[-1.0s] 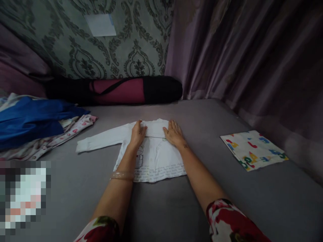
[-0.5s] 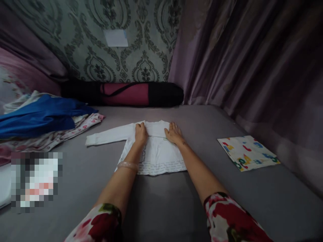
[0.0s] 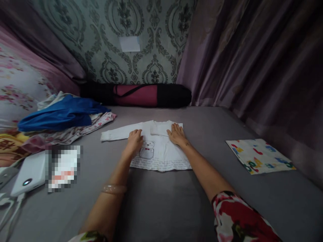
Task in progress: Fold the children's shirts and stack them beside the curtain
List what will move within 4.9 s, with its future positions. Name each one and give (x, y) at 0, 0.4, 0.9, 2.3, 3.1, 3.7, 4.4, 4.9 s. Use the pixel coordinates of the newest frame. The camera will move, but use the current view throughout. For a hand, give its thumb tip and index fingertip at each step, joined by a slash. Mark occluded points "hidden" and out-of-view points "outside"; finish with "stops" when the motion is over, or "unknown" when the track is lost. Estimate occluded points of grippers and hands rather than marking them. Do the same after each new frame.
left hand: (141, 137)/(143, 132) (124, 132)/(124, 129) (106, 135)/(101, 136) (109, 121)/(107, 118) (145, 113)/(151, 117) (142, 130)/(144, 123) (141, 132)/(142, 127) (153, 128)/(155, 122)
right hand: (168, 131)/(173, 125) (161, 130)/(163, 124) (149, 134)/(152, 127) (132, 136)/(139, 123) (168, 122)/(160, 126) (165, 125)/(164, 125) (173, 129)/(173, 125) (159, 129)/(160, 121)

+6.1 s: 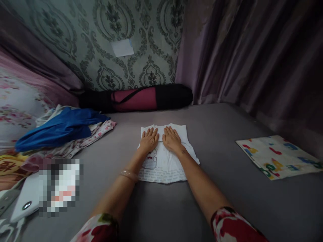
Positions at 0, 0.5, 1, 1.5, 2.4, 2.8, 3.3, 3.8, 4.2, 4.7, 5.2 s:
left hand: (157, 135)/(156, 129) (152, 134)/(146, 129) (148, 132)/(141, 129) (159, 132)/(156, 125) (159, 139)/(155, 132) (162, 166)/(160, 152) (161, 193)/(162, 173) (130, 167)/(128, 161) (136, 168)/(134, 158) (130, 173)/(137, 166) (137, 163)/(142, 158)
right hand: (164, 135)/(165, 128) (169, 132)/(172, 126) (176, 131)/(182, 126) (167, 131)/(168, 125) (163, 140)/(162, 132) (166, 166)/(166, 151) (163, 206)/(159, 182) (202, 165)/(198, 162) (195, 167)/(194, 160) (203, 170)/(191, 166) (194, 162)/(184, 158)

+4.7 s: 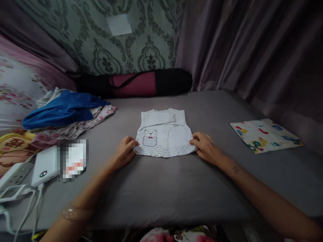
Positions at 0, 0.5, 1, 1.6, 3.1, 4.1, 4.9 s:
white children's shirt with bear print: (164, 133) (164, 130) (163, 120) stops
left hand: (133, 150)/(139, 144) (139, 140)/(144, 137) (143, 118)/(145, 118) (142, 114)/(142, 116) (161, 120)/(160, 113) (147, 118)/(144, 113) (152, 116)/(147, 112)
right hand: (198, 146)/(188, 144) (191, 140)/(182, 137) (183, 118)/(179, 117) (183, 112)/(184, 114) (164, 120)/(162, 113) (178, 117)/(179, 111) (174, 115)/(177, 110)

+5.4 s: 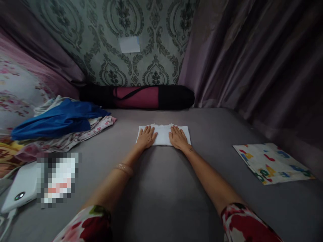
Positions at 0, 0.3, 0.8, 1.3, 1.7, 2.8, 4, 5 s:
left hand: (157, 133)/(154, 128) (163, 134)/(162, 128) (153, 129)/(154, 124) (153, 127)/(153, 124) (149, 127)/(150, 124) (158, 133)/(156, 127) (149, 132)/(145, 126) (148, 130)/(149, 127)
right hand: (170, 133)/(171, 127) (166, 133)/(167, 127) (160, 131)/(161, 125) (154, 134)/(154, 126) (153, 132)/(154, 126) (165, 133)/(165, 127) (178, 132)/(180, 127) (179, 130)/(178, 126)

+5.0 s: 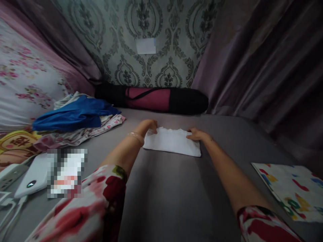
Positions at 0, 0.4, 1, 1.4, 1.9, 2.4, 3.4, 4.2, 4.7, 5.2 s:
white children's shirt with bear print: (172, 141) (172, 140) (175, 134) (170, 159) (171, 160) (170, 156) stops
left hand: (155, 133)/(157, 130) (157, 133)/(158, 130) (151, 128)/(152, 124) (140, 164)/(150, 161) (155, 154)/(160, 149) (167, 154)/(168, 145) (164, 149)/(156, 141) (155, 150)/(153, 141) (160, 148)/(159, 139) (163, 150)/(161, 141)
right hand: (188, 137)/(187, 132) (187, 136)/(186, 133) (203, 137)/(197, 133) (204, 176)/(191, 173) (186, 160)/(180, 151) (170, 156)/(170, 145) (177, 153)/(185, 146) (187, 155)/(187, 146) (184, 153)/(186, 144) (181, 153)/(183, 145)

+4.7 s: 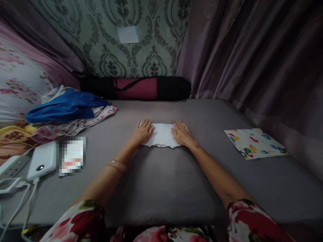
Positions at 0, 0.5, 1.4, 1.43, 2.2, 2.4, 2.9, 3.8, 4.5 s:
left hand: (153, 128)/(151, 123) (155, 129)/(153, 124) (143, 133)/(143, 128) (142, 132)/(142, 127) (134, 130)/(137, 126) (134, 130)/(137, 126) (133, 128)/(137, 126) (149, 139)/(150, 132) (147, 138)/(149, 132)
right hand: (173, 130)/(174, 124) (171, 130)/(172, 125) (159, 132)/(161, 125) (159, 131)/(161, 125) (148, 130)/(151, 124) (146, 132)/(149, 125) (137, 131)/(141, 124) (153, 132)/(155, 126) (170, 131)/(170, 125)

